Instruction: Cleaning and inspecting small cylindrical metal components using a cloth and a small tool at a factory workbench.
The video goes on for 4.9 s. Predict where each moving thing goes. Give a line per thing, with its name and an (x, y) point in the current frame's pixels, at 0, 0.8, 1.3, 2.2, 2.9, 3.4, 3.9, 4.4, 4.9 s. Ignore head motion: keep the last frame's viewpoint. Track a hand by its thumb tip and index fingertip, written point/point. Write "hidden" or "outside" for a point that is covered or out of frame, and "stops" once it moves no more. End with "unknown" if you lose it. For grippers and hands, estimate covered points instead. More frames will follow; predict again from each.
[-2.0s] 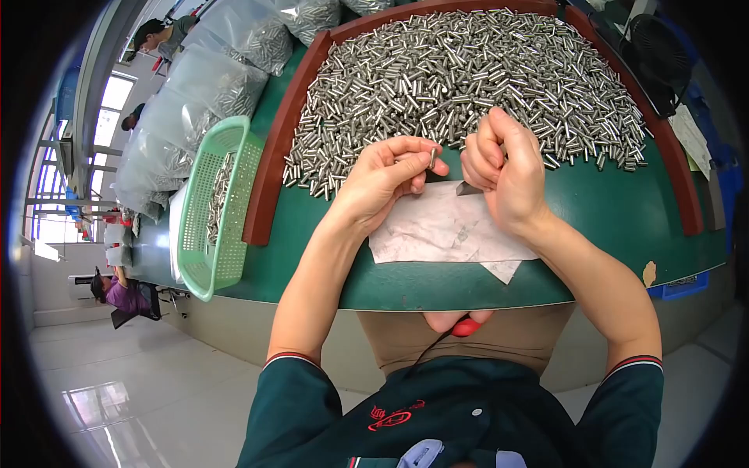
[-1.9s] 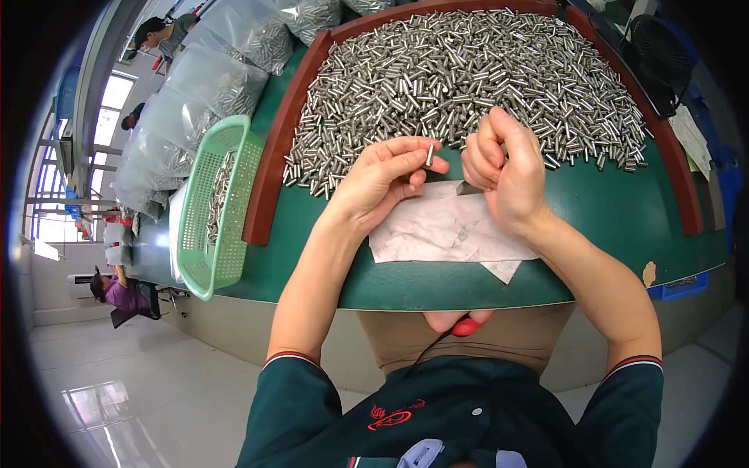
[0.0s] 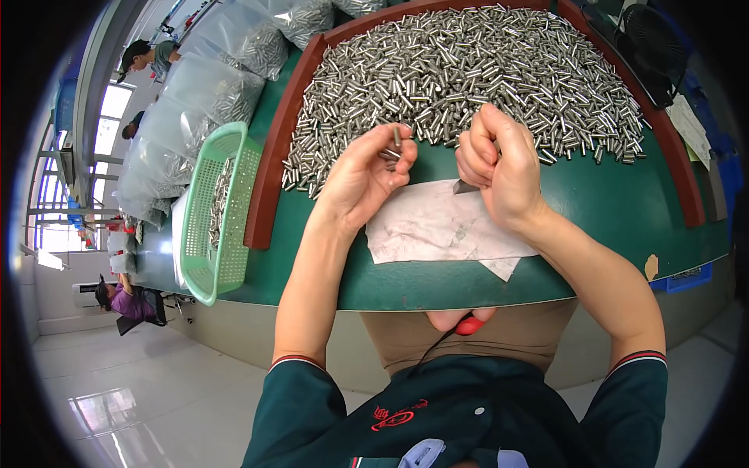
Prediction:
small silver metal cylinder: hidden hidden (419, 142) (427, 163) (437, 195) (442, 195) (442, 195) (443, 192) hidden
left hand: (381, 126)/(404, 136) (423, 155)/(412, 153) (406, 135)/(422, 142) (424, 156)/(428, 157) (436, 199)/(425, 194) (438, 203)/(421, 197) (439, 204)/(421, 197) (436, 200)/(418, 196) (358, 123)/(370, 139)

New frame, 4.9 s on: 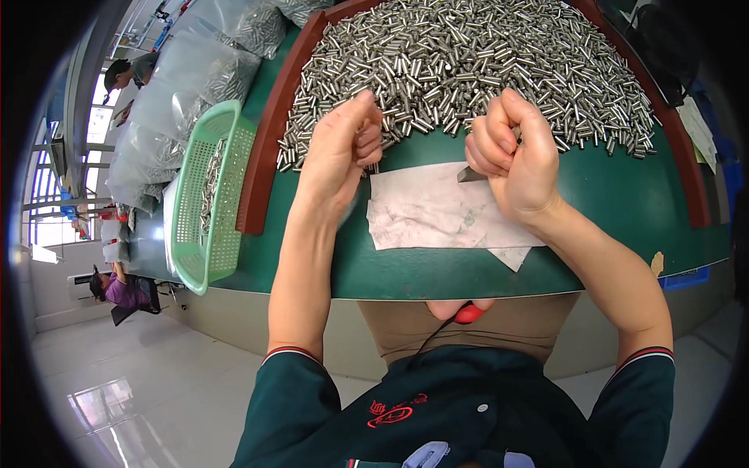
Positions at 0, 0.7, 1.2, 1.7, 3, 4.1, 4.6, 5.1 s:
small metal utility knife: (470, 175) (474, 174) (479, 175) (486, 171) (480, 192) (489, 154) stops
small silver metal cylinder: hidden (438, 154) (451, 176) (453, 183) (451, 182) hidden hidden hidden
left hand: (362, 99)/(375, 116) (425, 157)/(416, 156) (437, 179)/(428, 175) (440, 187)/(434, 184) (444, 187)/(433, 182) (379, 96)/(373, 117) (391, 131)/(385, 127) (395, 129)/(387, 128)
right hand: (504, 93)/(512, 146) (503, 88)/(512, 142) (503, 89)/(510, 142) (521, 85)/(526, 141) (487, 119)/(490, 172) (536, 62)/(546, 110) (533, 70)/(544, 128) (541, 72)/(548, 128)

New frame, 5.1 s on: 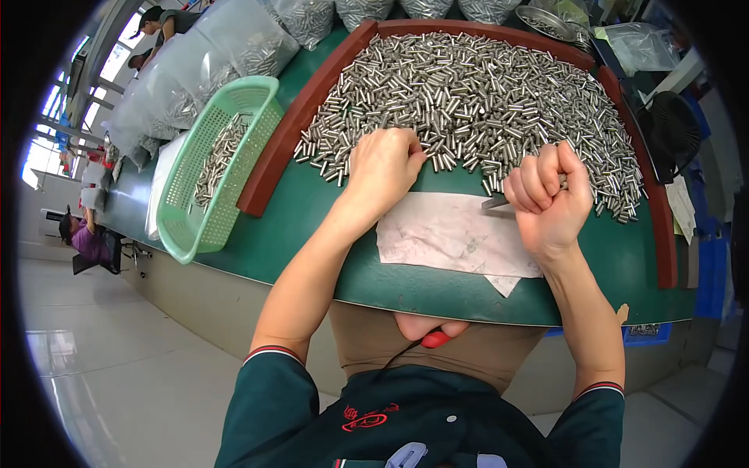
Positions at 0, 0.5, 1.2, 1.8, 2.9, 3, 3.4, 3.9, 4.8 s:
small metal utility knife: (495, 202) hidden hidden hidden hidden hidden hidden (578, 168) (532, 191)
small silver metal cylinder: hidden (443, 151) (446, 145) (443, 152) (438, 162) (436, 161) (445, 165) (435, 162) (452, 190)
left hand: (415, 156)/(407, 153) (433, 152)/(442, 148) (437, 144)/(448, 146) (431, 150)/(442, 146) (428, 160)/(430, 151) (427, 159)/(430, 152) (434, 166)/(440, 161) (428, 166)/(437, 158) (456, 200)/(452, 194)
right hand: (559, 142)/(552, 189) (502, 261)/(515, 264) (479, 263)/(498, 264) (478, 260)/(496, 263) (475, 246)/(502, 253) (473, 247)/(501, 254) (476, 249)/(502, 252) (615, 250)/(587, 250) (586, 141)/(548, 180)

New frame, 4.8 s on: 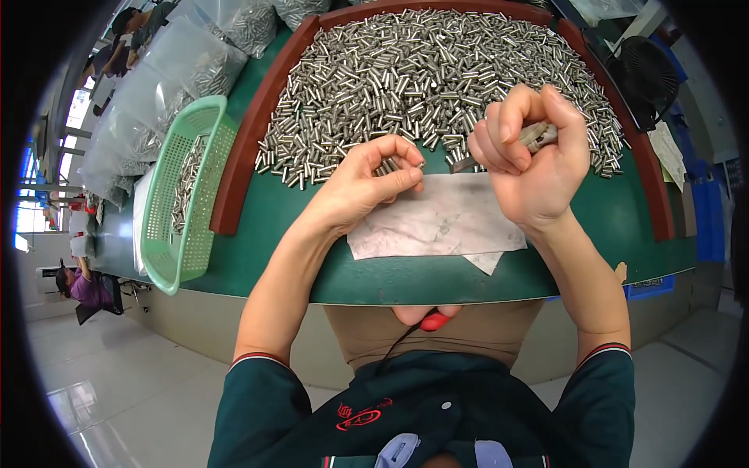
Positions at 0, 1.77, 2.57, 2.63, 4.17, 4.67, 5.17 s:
small metal utility knife: (497, 153) (457, 187) (457, 191) (458, 188) (456, 190) (453, 187) hidden
small silver metal cylinder: (417, 167) (432, 190) (431, 187) (432, 185) hidden hidden hidden
left hand: (422, 176)/(418, 171) (420, 196)/(414, 192) (420, 191)/(413, 189) (421, 191)/(415, 188) (159, 142)/(170, 142) (290, 120)/(286, 113) (385, 153)/(393, 145)
right hand: (550, 88)/(513, 138) (501, 109)/(498, 162) (476, 110)/(476, 162) (477, 104)/(478, 155) (498, 110)/(505, 158) (493, 104)/(500, 153) unknown

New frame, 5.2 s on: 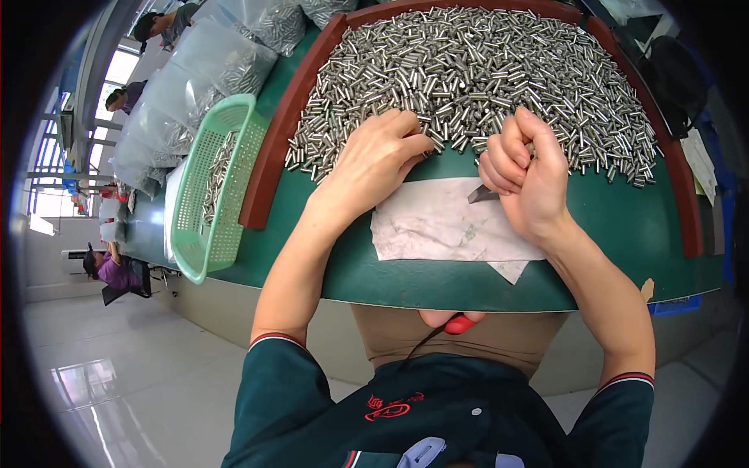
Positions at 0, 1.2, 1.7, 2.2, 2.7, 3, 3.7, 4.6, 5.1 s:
small silver metal cylinder: hidden (446, 154) (426, 144) (433, 159) (435, 165) (454, 169) (458, 170) (449, 193) (452, 194)
left hand: (414, 156)/(422, 148) (438, 164)/(440, 152) (419, 139)/(432, 143) (428, 148)/(436, 156) (436, 165)/(443, 165) (450, 182)/(452, 171) (455, 180)/(460, 175) (443, 200)/(440, 188) (441, 201)/(438, 191)

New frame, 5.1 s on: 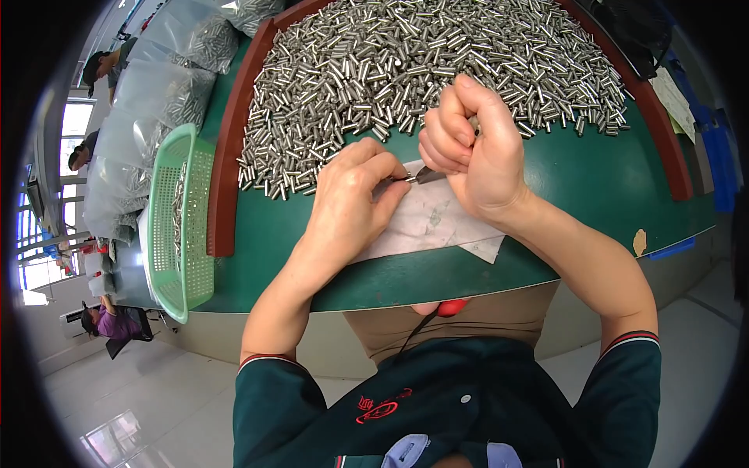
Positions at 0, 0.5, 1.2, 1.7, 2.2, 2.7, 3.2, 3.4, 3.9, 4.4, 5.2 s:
small silver metal cylinder: (408, 179) (409, 179) (410, 179) (410, 173) (385, 137) hidden hidden hidden hidden hidden hidden
small silver metal cylinder: hidden hidden hidden hidden hidden hidden hidden (386, 135) (397, 138) (403, 179) (405, 182)
left hand: (398, 188)/(393, 179) (398, 188)/(393, 179) (398, 186)/(391, 178) (394, 182)/(395, 172) (370, 134)/(385, 137) (387, 126)/(361, 140) (372, 143)/(367, 140) (381, 144)/(380, 135) (390, 149)/(392, 137) (398, 190)/(390, 180) (401, 194)/(393, 182)

